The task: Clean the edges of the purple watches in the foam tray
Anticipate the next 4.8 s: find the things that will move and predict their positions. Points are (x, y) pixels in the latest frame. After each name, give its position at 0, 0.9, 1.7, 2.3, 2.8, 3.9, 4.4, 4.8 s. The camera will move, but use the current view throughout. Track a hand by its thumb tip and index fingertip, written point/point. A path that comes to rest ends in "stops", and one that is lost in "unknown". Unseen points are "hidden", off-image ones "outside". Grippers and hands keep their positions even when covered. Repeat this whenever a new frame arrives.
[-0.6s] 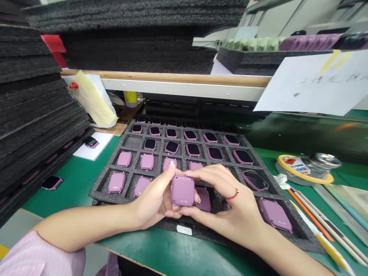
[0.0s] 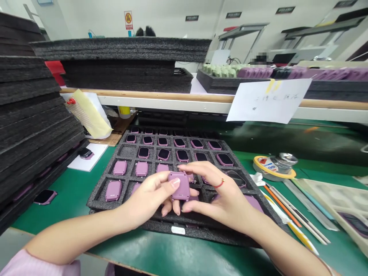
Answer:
purple watch: (179, 186) (127, 152) stops
purple watch: (143, 153) (143, 153) (150, 150) hidden hidden (175, 180) stops
purple watch: (163, 154) (163, 154) (163, 154) (167, 155) (173, 179) (183, 183) stops
purple watch: (235, 179) (229, 173) (217, 153) (210, 163) (203, 184) (203, 192) stops
purple watch: (224, 159) (224, 159) (214, 154) (207, 165) (194, 182) (192, 186) stops
left hand: (187, 176)/(192, 185) (128, 148)/(131, 145) (157, 153)/(152, 151) (175, 165)/(166, 157) (185, 165)/(186, 172) (208, 221)/(199, 181) (205, 216)/(201, 184) (209, 219)/(203, 185)
right hand: (184, 207)/(182, 168) (243, 177)/(224, 166) (221, 159)/(209, 149) (207, 172)/(198, 149) (201, 189)/(193, 161) (176, 203)/(180, 156) (175, 205)/(185, 155) (175, 205)/(187, 154)

